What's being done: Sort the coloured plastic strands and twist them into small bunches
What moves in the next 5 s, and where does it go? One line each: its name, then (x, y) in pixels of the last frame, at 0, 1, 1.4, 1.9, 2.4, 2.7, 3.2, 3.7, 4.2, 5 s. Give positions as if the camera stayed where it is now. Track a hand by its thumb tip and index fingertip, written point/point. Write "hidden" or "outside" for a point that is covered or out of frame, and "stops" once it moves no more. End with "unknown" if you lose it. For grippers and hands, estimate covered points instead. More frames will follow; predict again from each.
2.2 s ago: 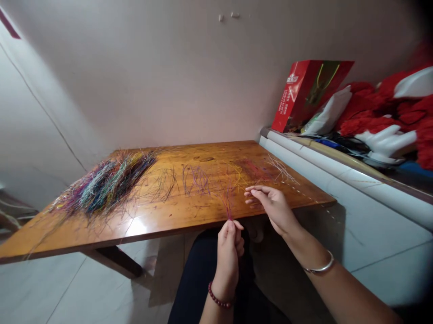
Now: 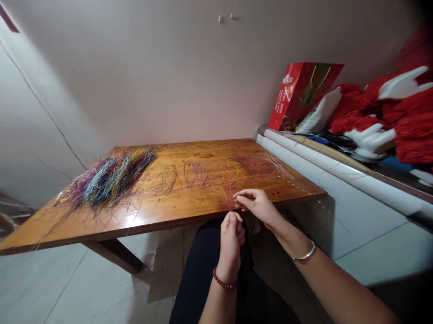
bunch of magenta plastic strands: (231, 208) (229, 207) (228, 207) (227, 207) (227, 207) (228, 208) (231, 207) (234, 209) (228, 207) (220, 208)
left hand: (234, 212)/(240, 223) (231, 211)/(236, 222) (230, 211)/(236, 222) (230, 211)/(235, 222) (230, 211)/(235, 222) (231, 211)/(236, 222) (234, 212)/(239, 223) (236, 213)/(241, 225) (230, 211)/(234, 223) (224, 211)/(228, 218)
right hand: (235, 197)/(234, 198) (231, 205)/(229, 200) (231, 205)/(229, 201) (231, 205)/(228, 201) (231, 205)/(228, 201) (230, 205)/(229, 202) (232, 199)/(234, 196) (236, 189)/(240, 186) (240, 193)/(245, 188) (242, 189)/(241, 188)

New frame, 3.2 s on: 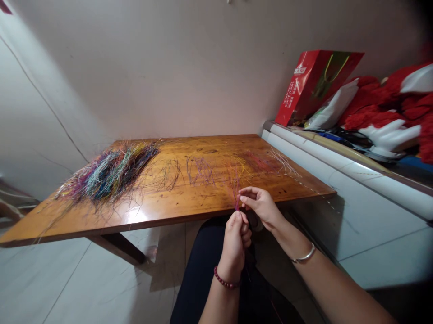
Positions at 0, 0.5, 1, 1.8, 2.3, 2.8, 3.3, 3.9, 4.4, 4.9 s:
bunch of magenta plastic strands: (237, 206) (240, 208) (233, 206) (225, 207) (229, 206) (232, 206) (228, 206) (208, 210) (214, 208) (213, 205)
single red plastic strand: hidden hidden hidden hidden hidden (244, 196) (258, 182) (278, 175) (265, 162) (259, 162)
left hand: (241, 212)/(246, 223) (243, 213)/(247, 225) (237, 210)/(240, 222) (229, 210)/(234, 217) (234, 210)/(238, 218) (237, 210)/(241, 220) (232, 210)/(237, 219) (213, 211)/(220, 219) (218, 210)/(225, 218) (216, 206)/(223, 213)
right hand: (239, 197)/(240, 194) (243, 187)/(247, 184) (247, 192)/(252, 187) (250, 187)/(248, 186) (238, 197)/(232, 202) (250, 186)/(246, 191) (266, 174)/(260, 182) (283, 170)/(279, 183) (266, 156)/(267, 165) (259, 158)/(265, 159)

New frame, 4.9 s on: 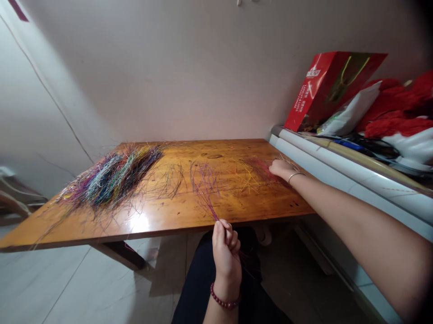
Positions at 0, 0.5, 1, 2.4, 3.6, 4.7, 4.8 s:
bunch of magenta plastic strands: (217, 219) (218, 216) (238, 225) (230, 225) (167, 223) (216, 155) (217, 156)
single purple plastic strand: hidden hidden hidden (270, 209) (209, 173) hidden hidden
left hand: (221, 221)/(228, 229) (221, 220)/(230, 229) (237, 232)/(236, 248) (232, 229)/(239, 243) (170, 224)/(177, 239) (216, 158)/(216, 165) (217, 159)/(218, 166)
right hand: (268, 165)/(274, 167) (266, 163)/(273, 166) (250, 221)/(235, 226) (287, 186)/(279, 188) (206, 162)/(208, 169) (219, 154)/(218, 156) (220, 153)/(217, 156)

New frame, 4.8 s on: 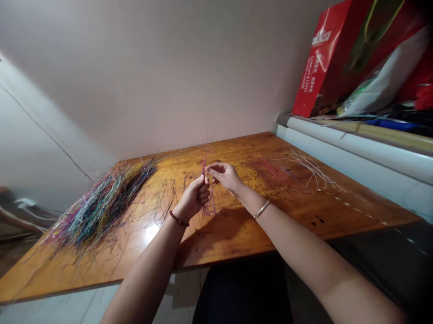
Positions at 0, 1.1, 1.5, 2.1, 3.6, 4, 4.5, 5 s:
bunch of magenta plastic strands: (204, 172) (208, 174) (208, 174) (209, 175) (216, 179) (202, 173) (176, 162) (195, 174)
single purple plastic strand: hidden hidden hidden hidden hidden (252, 158) (207, 189) hidden
left hand: (204, 176)/(206, 184) (208, 178)/(210, 186) (208, 178)/(210, 186) (209, 179)/(211, 187) (216, 182)/(222, 186) (202, 175)/(207, 177) (175, 169)/(178, 168) (195, 172)/(204, 177)

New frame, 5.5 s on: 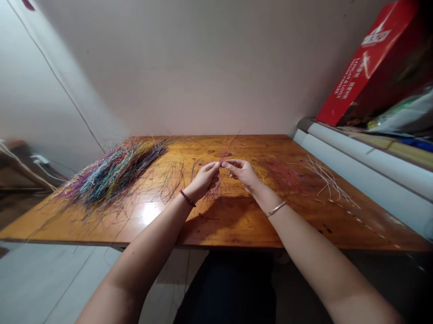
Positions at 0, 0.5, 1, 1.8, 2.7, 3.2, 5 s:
bunch of magenta plastic strands: (221, 162) (224, 163) (223, 163) (209, 154) (225, 166) (221, 163) (222, 163)
left hand: (223, 163)/(221, 170) (223, 165)/(224, 170) (224, 164)/(223, 171) (207, 160)/(205, 164) (224, 167)/(226, 170) (221, 163)/(221, 170) (222, 164)/(222, 170)
right hand: (223, 164)/(221, 164) (227, 160)/(226, 162) (223, 163)/(223, 165) (224, 174)/(228, 179) (230, 158)/(228, 160) (232, 157)/(231, 160) (238, 152)/(231, 165)

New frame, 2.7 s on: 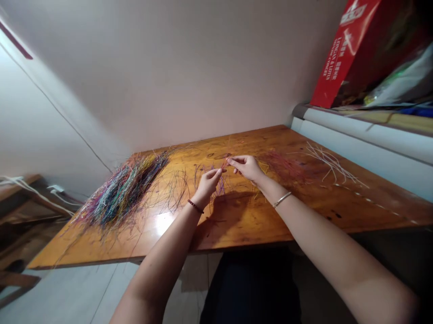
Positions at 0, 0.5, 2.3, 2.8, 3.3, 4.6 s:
bunch of magenta plastic strands: (224, 167) (220, 166) (220, 166) (210, 160) (214, 163) (223, 167)
single purple plastic strand: hidden hidden (231, 161) (226, 179) (222, 185) hidden
left hand: (223, 169)/(226, 171) (220, 166)/(221, 172) (221, 167)/(222, 172) (212, 163)/(214, 168) (214, 164)/(218, 169) (223, 168)/(226, 171)
right hand: (228, 159)/(227, 161) (230, 158)/(229, 160) (234, 153)/(230, 166) (225, 172)/(232, 182) (220, 179)/(225, 189) (228, 161)/(228, 163)

